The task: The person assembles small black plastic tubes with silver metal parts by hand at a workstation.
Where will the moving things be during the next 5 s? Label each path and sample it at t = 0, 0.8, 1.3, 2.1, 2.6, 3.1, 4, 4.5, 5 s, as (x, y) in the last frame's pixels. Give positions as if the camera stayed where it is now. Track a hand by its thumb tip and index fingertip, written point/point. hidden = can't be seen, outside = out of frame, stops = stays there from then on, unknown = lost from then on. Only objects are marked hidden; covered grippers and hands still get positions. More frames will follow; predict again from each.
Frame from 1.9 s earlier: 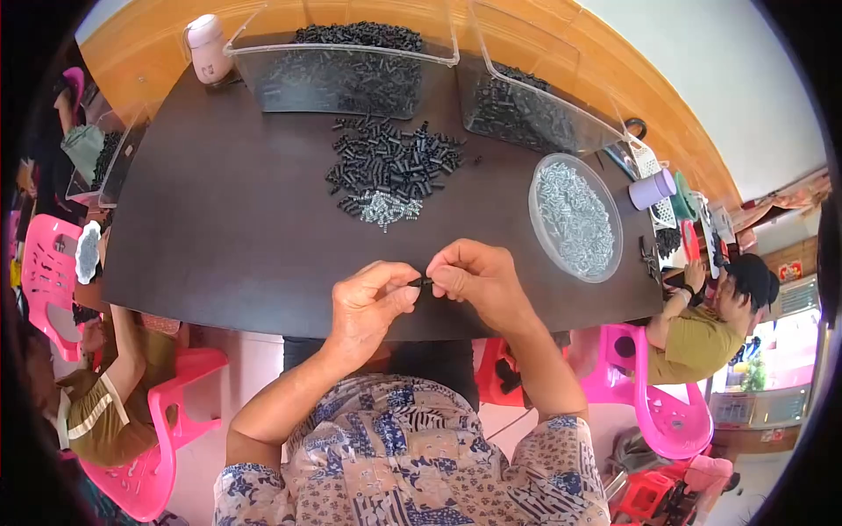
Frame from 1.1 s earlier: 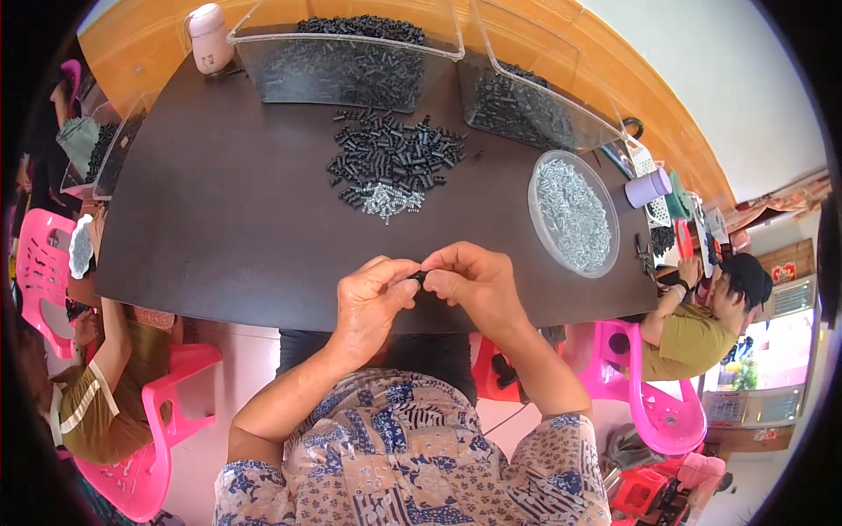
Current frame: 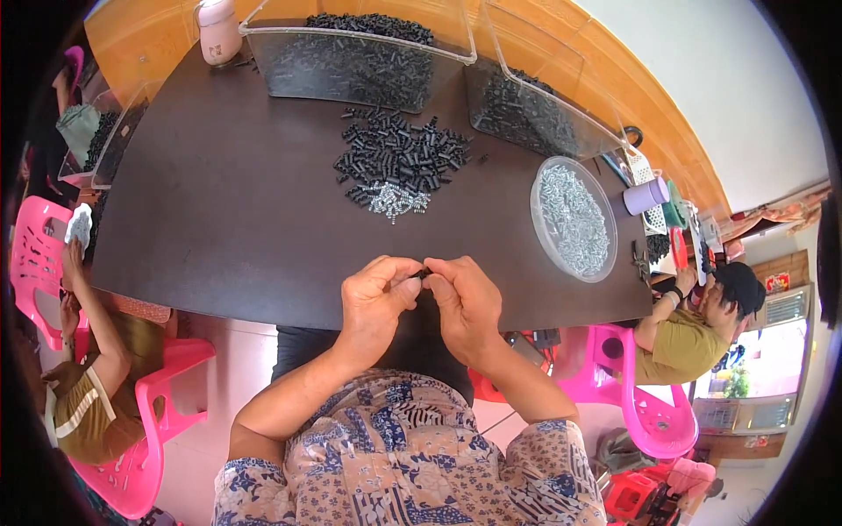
black plastic tube assembly: (421, 274) (429, 282) (429, 283) (427, 281) (428, 291) hidden hidden hidden hidden
small black plastic tube: (483, 159) (483, 159) (483, 159) (483, 159) (483, 159) (483, 159) (483, 159) (455, 209) (414, 256)
left hand: (420, 281)/(422, 270) (424, 282)/(425, 286) (419, 271)/(429, 281) (420, 281)/(428, 286) (417, 284)/(428, 296) (399, 275)/(407, 263) (415, 262)/(415, 249) (419, 245)/(420, 235) (409, 265)/(405, 256)
right hand: (434, 276)/(434, 264) (437, 293)/(442, 269) (427, 293)/(440, 267) (430, 289)/(435, 262) (428, 295)/(434, 272) (557, 168)/(562, 144) (493, 167)/(495, 152) (462, 211)/(459, 201) (430, 257)/(426, 245)

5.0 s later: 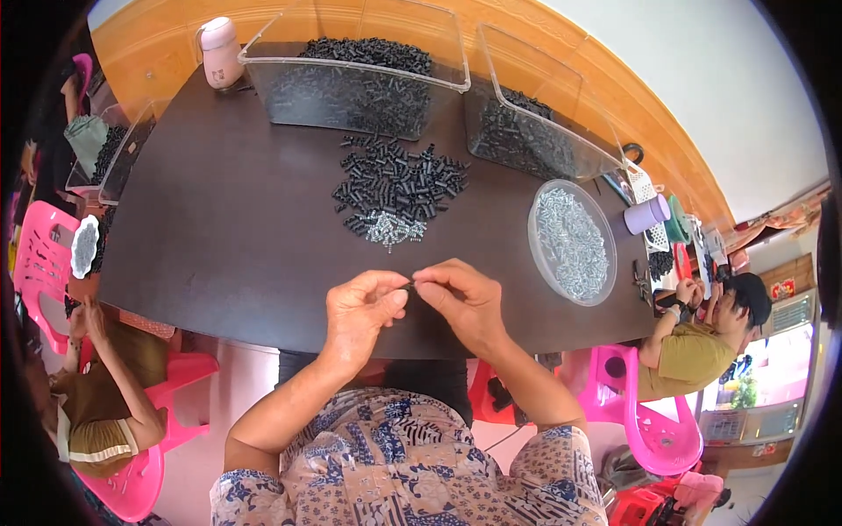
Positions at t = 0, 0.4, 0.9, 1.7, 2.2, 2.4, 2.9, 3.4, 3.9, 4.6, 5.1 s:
small black plastic tube: (409, 284) (367, 290) (364, 290) (385, 297) (387, 297) (389, 301) (403, 296) (402, 286) (401, 286) (400, 285) (407, 291)
small silver metal pin: hidden (397, 247) (396, 273) (397, 293) hidden hidden hidden hidden hidden hidden hidden
left hand: (404, 292)/(401, 284) (368, 296)/(370, 287) (371, 295)/(374, 286) (388, 303)/(391, 290) (387, 303)/(390, 289) (390, 306)/(391, 293) (401, 297)/(405, 286) (400, 292)/(403, 282) unknown
right hand: (426, 285)/(422, 272) (398, 253)/(405, 248) (405, 274)/(409, 270) (400, 294)/(403, 299) (404, 293)/(408, 304) (404, 293)/(409, 305) (411, 282)/(418, 304) (469, 207)/(470, 201) (475, 199)/(471, 190) (473, 218)/(467, 205) (427, 286)/(426, 276)

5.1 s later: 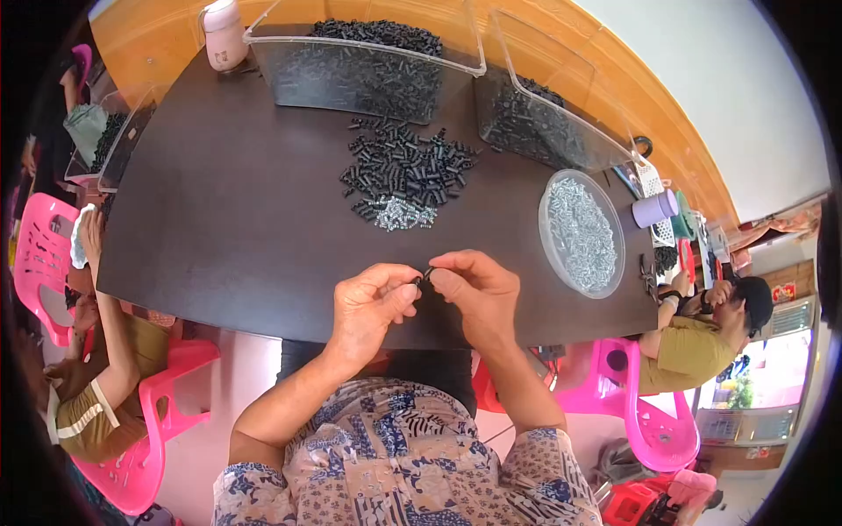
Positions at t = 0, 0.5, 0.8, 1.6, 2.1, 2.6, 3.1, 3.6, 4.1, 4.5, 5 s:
small black plastic tube: (417, 280) (421, 286) (422, 292) (420, 296) (424, 296) (424, 299) (431, 285) hidden hidden hidden hidden
small black plastic tube: (428, 274) (427, 282) (429, 289) hidden hidden (426, 293) (435, 283) hidden hidden hidden hidden
small black plastic tube: hidden hidden hidden hidden hidden (498, 148) (498, 148) (498, 148) (470, 182) (444, 215) (408, 261)
left hand: (413, 288)/(417, 275) (417, 297)/(421, 283) (417, 304)/(420, 290) (416, 299)/(419, 298) (417, 291)/(425, 292) (417, 300)/(424, 309) (419, 289)/(429, 292) (413, 278)/(421, 267) (414, 279)/(423, 270) (411, 280)/(421, 270) (402, 272)/(402, 256)
right hand: (437, 275)/(435, 264) (433, 289)/(435, 278) (437, 294)/(438, 284) (434, 305)/(431, 288) (424, 307)/(428, 278) (426, 305)/(434, 285) (440, 285)/(443, 263) (584, 102)/(592, 93) (495, 157)/(500, 152) (487, 181)/(493, 178) (416, 272)/(420, 260)

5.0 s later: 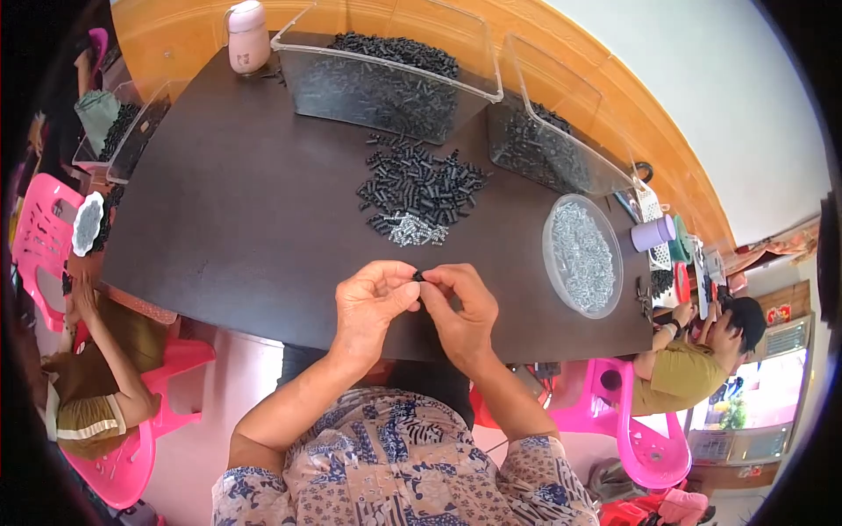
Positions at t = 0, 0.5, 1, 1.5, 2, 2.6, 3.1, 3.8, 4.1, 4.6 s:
small black plastic tube: (418, 276) (384, 278) (388, 282) (402, 287) (402, 292) (410, 289) stops
small silver metal pin: hidden hidden (434, 242) (408, 283) hidden hidden hidden hidden hidden hidden
small black plastic tube: hidden hidden hidden hidden hidden hidden hidden (454, 244) (428, 272) (427, 285)
left hand: (413, 286)/(413, 271) (384, 285)/(385, 274) (387, 290)/(389, 277) (396, 294)/(403, 283) (398, 298)/(409, 287) (405, 293)/(411, 284) (403, 294)/(410, 287) (405, 291)/(409, 282) (408, 292)/(415, 279) (408, 293)/(415, 285)
right hand: (426, 287)/(431, 276) (427, 283)/(426, 266) (443, 248)/(444, 242) (423, 286)/(424, 278) (422, 308)/(408, 287) (492, 214)/(491, 212) (474, 198)/(479, 196) (462, 244)/(459, 233) (439, 276)/(435, 263) (435, 290)/(433, 277)

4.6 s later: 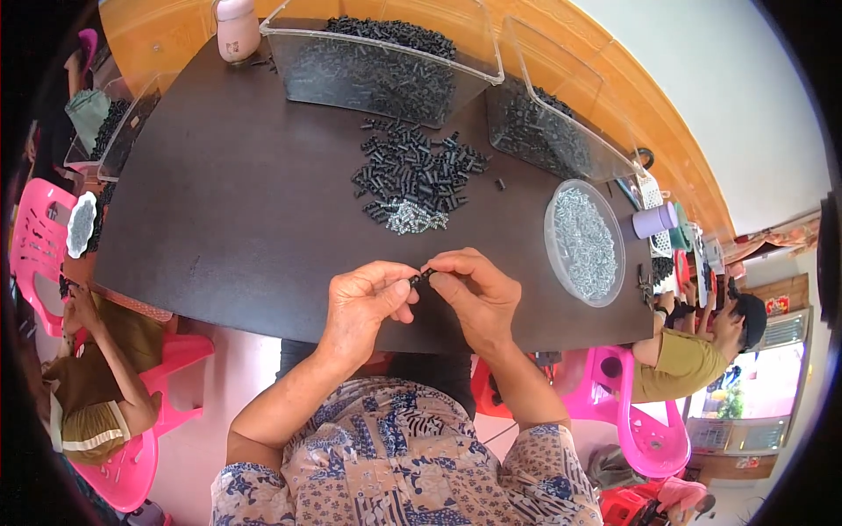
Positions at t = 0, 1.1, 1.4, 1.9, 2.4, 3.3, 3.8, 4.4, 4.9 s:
small black plastic tube: (414, 279) (416, 282) (427, 284) (430, 290) (431, 297) hidden hidden hidden hidden
small black plastic tube: (428, 274) hidden hidden (435, 285) (434, 292) hidden hidden hidden hidden
small black plastic tube: (500, 184) (500, 184) (500, 184) (500, 184) (500, 184) (500, 184) hidden hidden (420, 279)
left hand: (408, 282)/(415, 274) (413, 287)/(417, 278) (418, 291)/(422, 288) (418, 285)/(425, 291) (423, 293)/(431, 305) (411, 279)/(418, 265) (415, 284)/(423, 271) (424, 268)/(424, 252) (425, 289)/(422, 265)
right hand: (436, 279)/(433, 265) (425, 287)/(423, 279) (430, 300)/(437, 274) (431, 301)/(440, 272) (431, 299)/(438, 279) (585, 130)/(593, 131) (538, 179)/(538, 178) (441, 279)/(441, 263) (432, 287)/(436, 277)

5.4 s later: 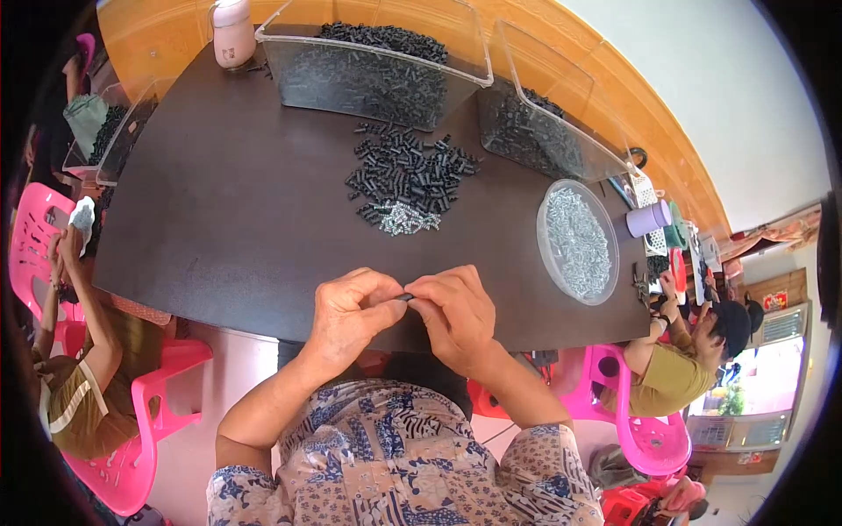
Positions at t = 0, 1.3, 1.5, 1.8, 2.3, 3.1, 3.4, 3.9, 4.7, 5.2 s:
small black plastic tube: (404, 297) (390, 280) (391, 281) (391, 282) (389, 250) (400, 259) (398, 261) (372, 238) (366, 254) (368, 255)
small silver metal pin: hidden hidden hidden hidden (424, 238) (411, 260) (407, 260) hidden hidden hidden
left hand: (401, 303)/(399, 292) (386, 285)/(387, 278) (388, 287)/(388, 278) (386, 289)/(388, 280) (391, 258)/(388, 248) (397, 265)/(399, 255) (395, 266)/(400, 253) (371, 246)/(376, 235) (365, 258)/(366, 249) (367, 261)/(367, 253)
right hand: (418, 297)/(421, 288) (449, 235)/(449, 232) (436, 233)/(436, 227) (442, 232)/(442, 225) (430, 243)/(435, 228) (417, 264)/(419, 246) (414, 265)/(412, 247) (380, 236)/(383, 220) (477, 221)/(481, 219) (456, 200)/(455, 194)

